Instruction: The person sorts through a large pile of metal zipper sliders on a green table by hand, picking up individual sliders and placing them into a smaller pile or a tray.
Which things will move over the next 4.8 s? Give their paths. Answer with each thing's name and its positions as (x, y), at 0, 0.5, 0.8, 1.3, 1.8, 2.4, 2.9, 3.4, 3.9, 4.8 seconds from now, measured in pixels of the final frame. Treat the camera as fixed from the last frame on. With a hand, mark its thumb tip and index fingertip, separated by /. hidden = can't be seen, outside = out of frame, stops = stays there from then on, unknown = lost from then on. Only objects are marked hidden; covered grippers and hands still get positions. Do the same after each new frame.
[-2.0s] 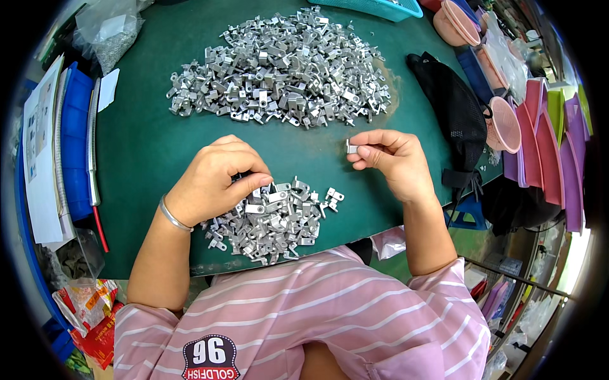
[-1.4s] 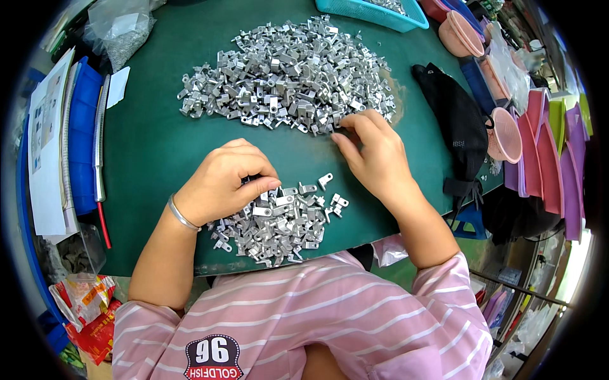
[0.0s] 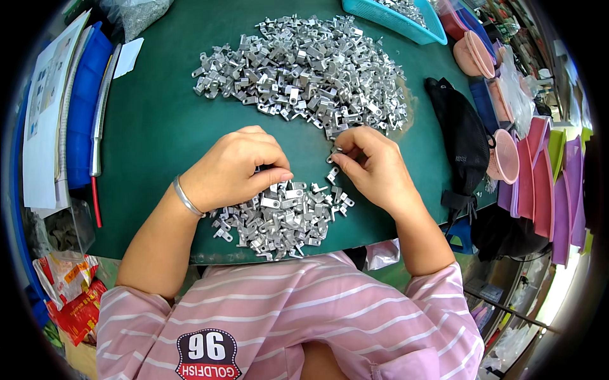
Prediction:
metal zipper slider: (334, 155) (339, 154) (343, 165) hidden hidden hidden hidden hidden hidden hidden
metal zipper slider: hidden hidden hidden (329, 134) (345, 159) hidden hidden hidden hidden hidden
metal zipper slider: hidden hidden hidden hidden hidden (327, 132) (336, 152) (337, 159) hidden hidden
right hand: (337, 156)/(346, 148) (337, 160)/(346, 150) (344, 172)/(344, 158) (340, 144)/(336, 135) (355, 154)/(347, 152) (336, 143)/(338, 138) (347, 162)/(352, 159) (348, 171)/(352, 166) (419, 36)/(417, 33) (347, 147)/(346, 146)

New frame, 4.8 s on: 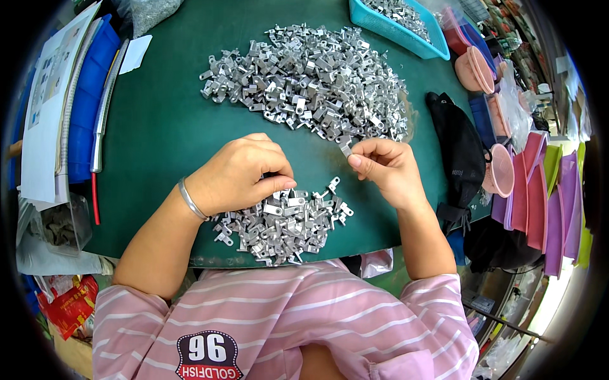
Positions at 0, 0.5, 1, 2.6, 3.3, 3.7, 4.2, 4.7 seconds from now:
metal zipper slider: (345, 148) (349, 158) (326, 178) hidden hidden hidden hidden hidden
metal zipper slider: hidden hidden hidden hidden hidden (343, 129) (344, 166) (341, 179)
right hand: (349, 157)/(348, 157) (352, 170)/(351, 165) (353, 162)/(347, 154) (335, 177)/(332, 167) (429, 44)/(420, 35) (346, 138)/(348, 127) (347, 166)/(340, 155) (348, 178)/(339, 167)

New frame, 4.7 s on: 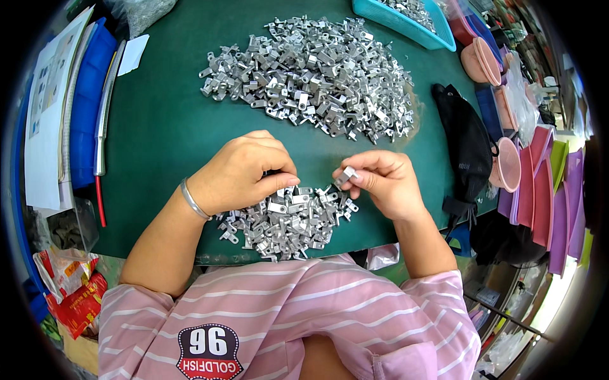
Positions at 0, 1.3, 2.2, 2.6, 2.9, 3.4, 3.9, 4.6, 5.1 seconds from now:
metal zipper slider: hidden hidden hidden (333, 150) (335, 151) (338, 163) hidden hidden hidden
metal zipper slider: hidden hidden hidden hidden hidden hidden hidden (328, 148) (341, 160)
metal zipper slider: hidden hidden (301, 165) (299, 175) stops
left hand: (290, 181)/(288, 178) (291, 183)/(289, 178) (305, 173)/(308, 161) (295, 180)/(302, 171) (294, 182)/(300, 171) unknown
right hand: (353, 173)/(345, 163) (341, 176)/(342, 169) (353, 156)/(349, 153) (336, 187)/(331, 183) (344, 151)/(341, 145) (352, 173)/(348, 165) (342, 136)/(354, 128) (329, 156)/(334, 142) (338, 168)/(350, 135)

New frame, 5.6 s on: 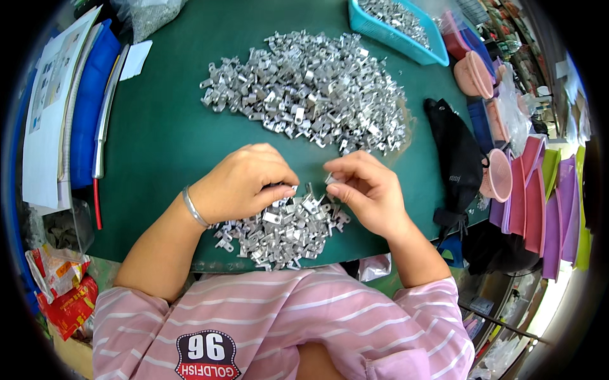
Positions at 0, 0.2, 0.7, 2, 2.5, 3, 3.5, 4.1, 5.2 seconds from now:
metal zipper slider: (293, 189) (294, 188) (293, 190) (303, 187) (308, 188) hidden hidden hidden hidden
metal zipper slider: hidden hidden hidden hidden (330, 155) (330, 155) hidden hidden (324, 182)
metal zipper slider: hidden hidden hidden hidden (360, 153) (360, 153) (350, 149) (350, 160) (343, 186)
left hand: (289, 194)/(292, 184) (289, 193)/(293, 183) (289, 193)/(292, 185) (306, 192)/(305, 180) (298, 197)/(297, 180) (278, 178)/(280, 167) (315, 160)/(322, 155) (320, 180)/(326, 170) (312, 193)/(319, 163)
right hand: (333, 182)/(335, 165) (387, 79)/(386, 69) (354, 148)/(354, 141) (339, 155)/(347, 148) (313, 198)/(306, 183) (408, 56)/(405, 45) (345, 159)/(351, 153) (350, 167)/(356, 148) (346, 193)/(355, 170)

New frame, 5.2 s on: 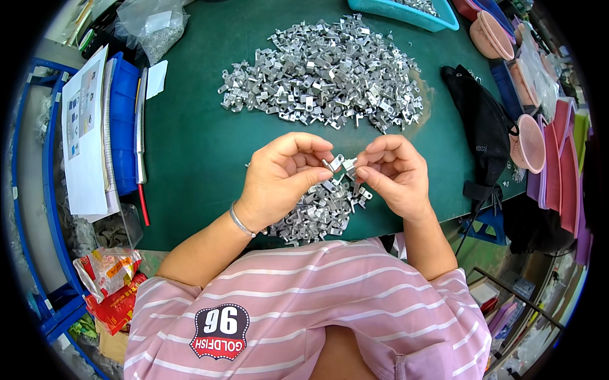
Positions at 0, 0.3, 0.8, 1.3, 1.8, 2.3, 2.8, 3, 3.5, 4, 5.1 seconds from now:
metal zipper slider: (334, 163) (314, 195) hidden hidden hidden hidden hidden hidden hidden hidden hidden
metal zipper slider: (349, 165) (335, 189) hidden hidden hidden hidden hidden hidden hidden hidden hidden
metal zipper slider: hidden hidden hidden (318, 122) (320, 155) (300, 154) (311, 174) hidden hidden hidden hidden
metal zipper slider: hidden hidden hidden (348, 145) (340, 162) hidden hidden hidden hidden hidden hidden
metal zipper slider: hidden hidden hidden hidden hidden hidden (329, 169) (320, 187) hidden hidden hidden
metal zipper slider: hidden hidden hidden hidden hidden hidden hidden hidden (346, 114) (347, 150) hidden
left hand: (327, 174)/(329, 146) (310, 193)/(315, 184) (332, 115)/(331, 103) (309, 120)/(314, 116) (318, 163)/(315, 147) (295, 162)/(300, 144) (298, 179)/(304, 168) (294, 204)/(300, 199) (316, 123)/(320, 107) (306, 113)/(305, 107) (294, 110)/(292, 106)
right hand: (360, 172)/(367, 148) (350, 189)/(352, 180) (350, 135)/(355, 127) (351, 151)/(353, 136) (346, 164)/(349, 144) (344, 162)/(325, 153) (335, 170)/(328, 168) (330, 188)/(324, 183) (348, 119)/(351, 115) (353, 145)/(351, 123) (344, 119)/(350, 118)

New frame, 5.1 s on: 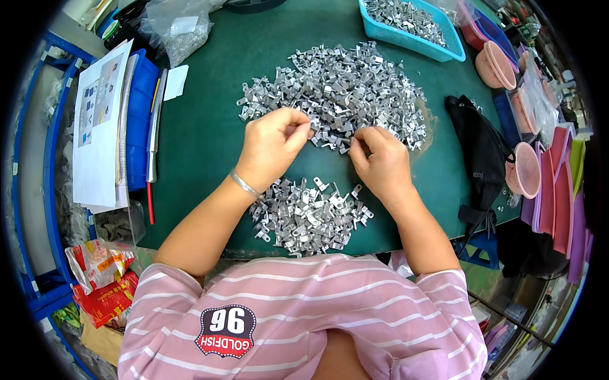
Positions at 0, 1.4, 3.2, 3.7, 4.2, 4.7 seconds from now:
metal zipper slider: hidden hidden (347, 156) (339, 198) hidden hidden
left hand: (307, 128)/(306, 125) (302, 195)/(306, 188) (314, 149)/(318, 137) (311, 157)/(313, 150) (306, 160)/(312, 148) (314, 176)/(321, 151)
right hand: (353, 141)/(358, 141) (353, 175)/(349, 170) (354, 162)/(351, 154) (348, 196)/(341, 194) (362, 157)/(358, 150) (350, 164)/(350, 167)

